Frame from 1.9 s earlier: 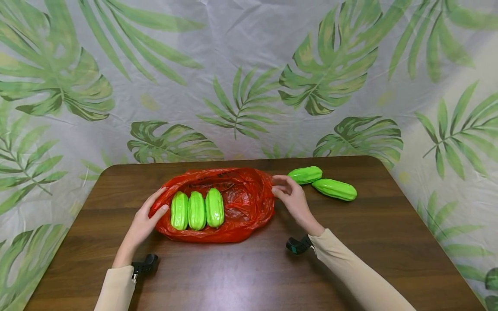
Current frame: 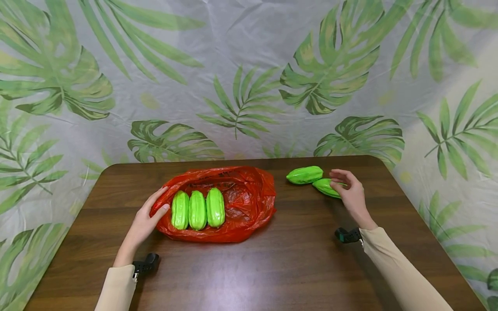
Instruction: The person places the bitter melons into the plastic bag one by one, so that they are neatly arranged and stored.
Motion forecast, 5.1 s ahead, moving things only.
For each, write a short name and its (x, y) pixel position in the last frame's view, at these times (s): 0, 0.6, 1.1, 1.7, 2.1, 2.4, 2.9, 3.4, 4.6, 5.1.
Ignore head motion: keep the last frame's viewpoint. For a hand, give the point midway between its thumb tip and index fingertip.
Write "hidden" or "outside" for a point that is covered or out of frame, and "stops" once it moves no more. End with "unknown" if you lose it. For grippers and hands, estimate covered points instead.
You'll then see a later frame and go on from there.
green bitter melon: (334, 188) (334, 189) (330, 193) (326, 198) (326, 198) (322, 196) (311, 193) (296, 188) (253, 193) (239, 198)
right hand: (334, 176) (338, 179) (332, 185) (327, 189) (326, 188) (324, 186) (315, 183) (301, 179) (257, 184) (243, 188)

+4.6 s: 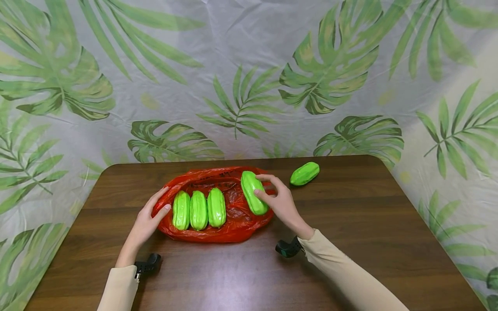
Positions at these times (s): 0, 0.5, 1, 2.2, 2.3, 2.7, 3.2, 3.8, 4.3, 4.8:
green bitter melon: (254, 193) (241, 198) (235, 202) stops
right hand: (259, 183) (244, 188) (238, 193) (242, 190) (244, 188) (253, 182) (266, 179) (282, 175) (291, 173) (302, 170)

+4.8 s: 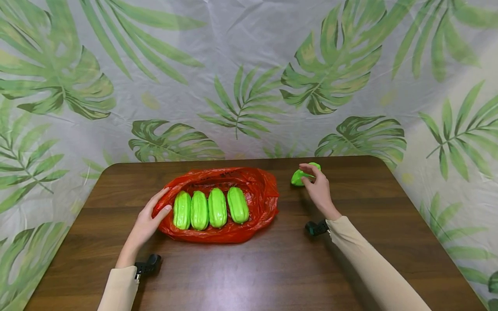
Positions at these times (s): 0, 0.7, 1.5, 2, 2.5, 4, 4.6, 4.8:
green bitter melon with pointed tip: (306, 175) (304, 176) (301, 177) (301, 174) (301, 172) (301, 178) (292, 176) (288, 173)
right hand: (303, 171) (308, 174) (312, 173) (311, 177) (310, 172) (304, 174) (296, 172) (293, 171)

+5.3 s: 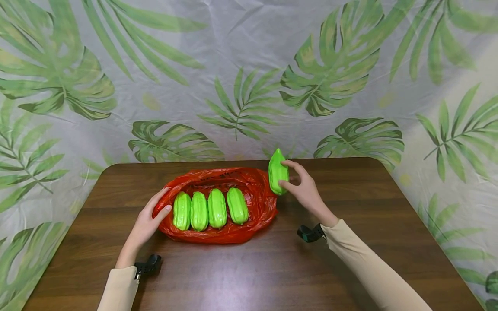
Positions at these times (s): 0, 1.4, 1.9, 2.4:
green bitter melon with pointed tip: (279, 173) (256, 201) (253, 203) hidden
right hand: (282, 171) (258, 198) (253, 202) unknown

